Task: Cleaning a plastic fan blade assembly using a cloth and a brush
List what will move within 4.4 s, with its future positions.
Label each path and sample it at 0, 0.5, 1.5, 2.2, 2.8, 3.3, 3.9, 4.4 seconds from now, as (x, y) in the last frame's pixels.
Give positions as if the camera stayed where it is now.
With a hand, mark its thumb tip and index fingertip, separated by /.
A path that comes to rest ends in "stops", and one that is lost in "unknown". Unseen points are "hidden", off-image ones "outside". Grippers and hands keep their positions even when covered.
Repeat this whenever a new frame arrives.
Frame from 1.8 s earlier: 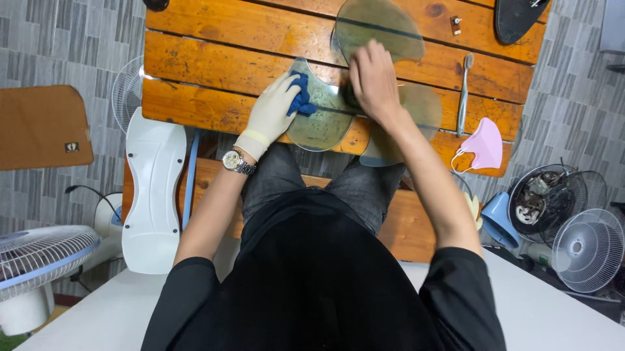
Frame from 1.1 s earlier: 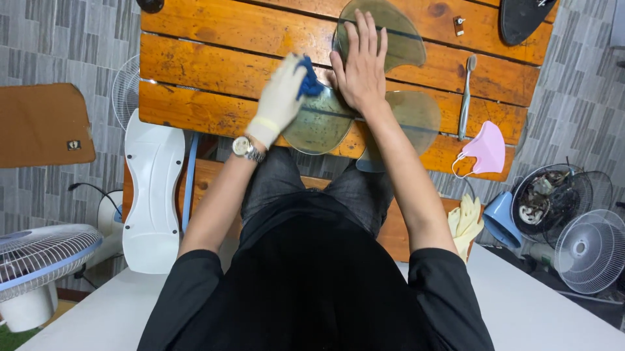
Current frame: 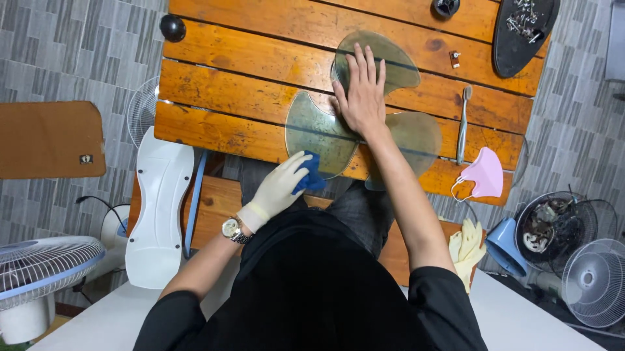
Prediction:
blue cloth: (310, 174) (354, 159) (291, 143) (292, 142) (313, 99) (344, 140) (311, 96) (326, 141)
left hand: (303, 187)/(306, 177) (349, 168)/(359, 147) (291, 154)/(292, 139) (293, 155)/(293, 140) (312, 112)/(313, 93) (345, 152)/(348, 134) (310, 108)/(312, 89) (320, 152)/(328, 134)
right hand: (335, 80)/(346, 56) (334, 82)/(345, 57) (334, 86)/(349, 61) (357, 88)/(364, 114) (358, 87)/(360, 116) (369, 84)/(362, 106) (361, 88)/(358, 112) (354, 93)/(355, 111)

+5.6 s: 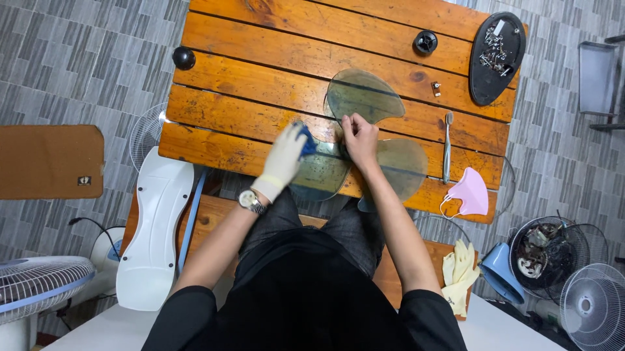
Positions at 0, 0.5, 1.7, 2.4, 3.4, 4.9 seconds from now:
blue cloth: (305, 141) (317, 166) (317, 163) (309, 164) (287, 186) (308, 178)
left hand: (302, 158)/(306, 138) (312, 177)/(318, 160) (316, 178)/(321, 159) (307, 179)/(310, 161) (280, 200)/(285, 183) (309, 193)/(319, 179)

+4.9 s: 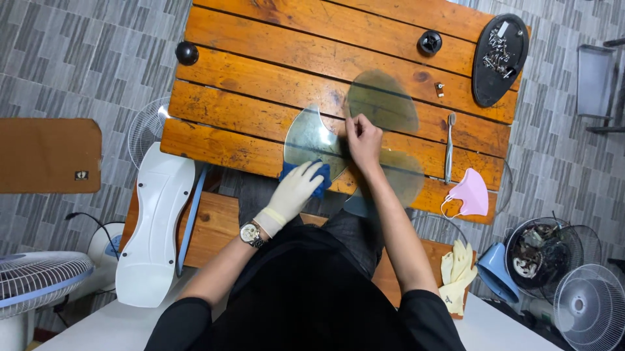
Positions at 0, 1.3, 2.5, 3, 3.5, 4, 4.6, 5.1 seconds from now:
blue cloth: (311, 176) (327, 153) (282, 139) (287, 159) (318, 156) (279, 123) (322, 151) (287, 119)
left hand: (312, 192)/(322, 178) (322, 165)/(325, 148) (289, 150)/(281, 133) (290, 171)/(278, 146) (322, 165)/(321, 151) (284, 144)/(282, 128) (321, 149)/(311, 131) (292, 118)/(276, 106)
right hand: (349, 120)/(352, 131) (336, 139)/(331, 114) (330, 146)/(325, 125) (337, 153)/(327, 130) (346, 154)/(332, 125) (346, 154)/(335, 123) stops

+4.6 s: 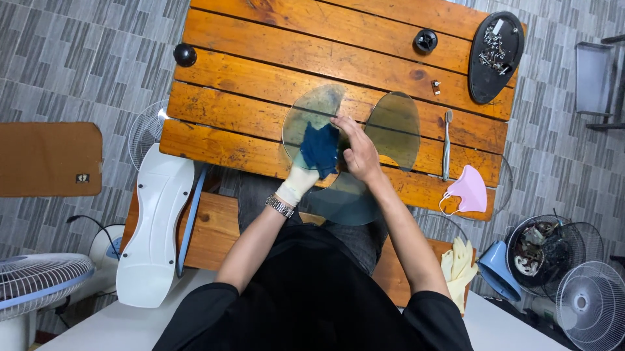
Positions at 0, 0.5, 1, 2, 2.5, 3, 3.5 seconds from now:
blue cloth: (319, 149) (284, 118) (293, 145) (301, 183) (300, 178) (288, 156) (290, 160)
left hand: (318, 148)/(308, 130) (289, 117)/(274, 105) (300, 154)/(295, 139) (308, 207)/(317, 191) (311, 185)/(310, 183) (290, 163)/(291, 158) (303, 171)/(302, 171)
right hand: (346, 154)/(334, 121) (347, 154)/(336, 121) (335, 145)/(330, 117) (336, 137)/(333, 116) (333, 144)/(328, 120) stops

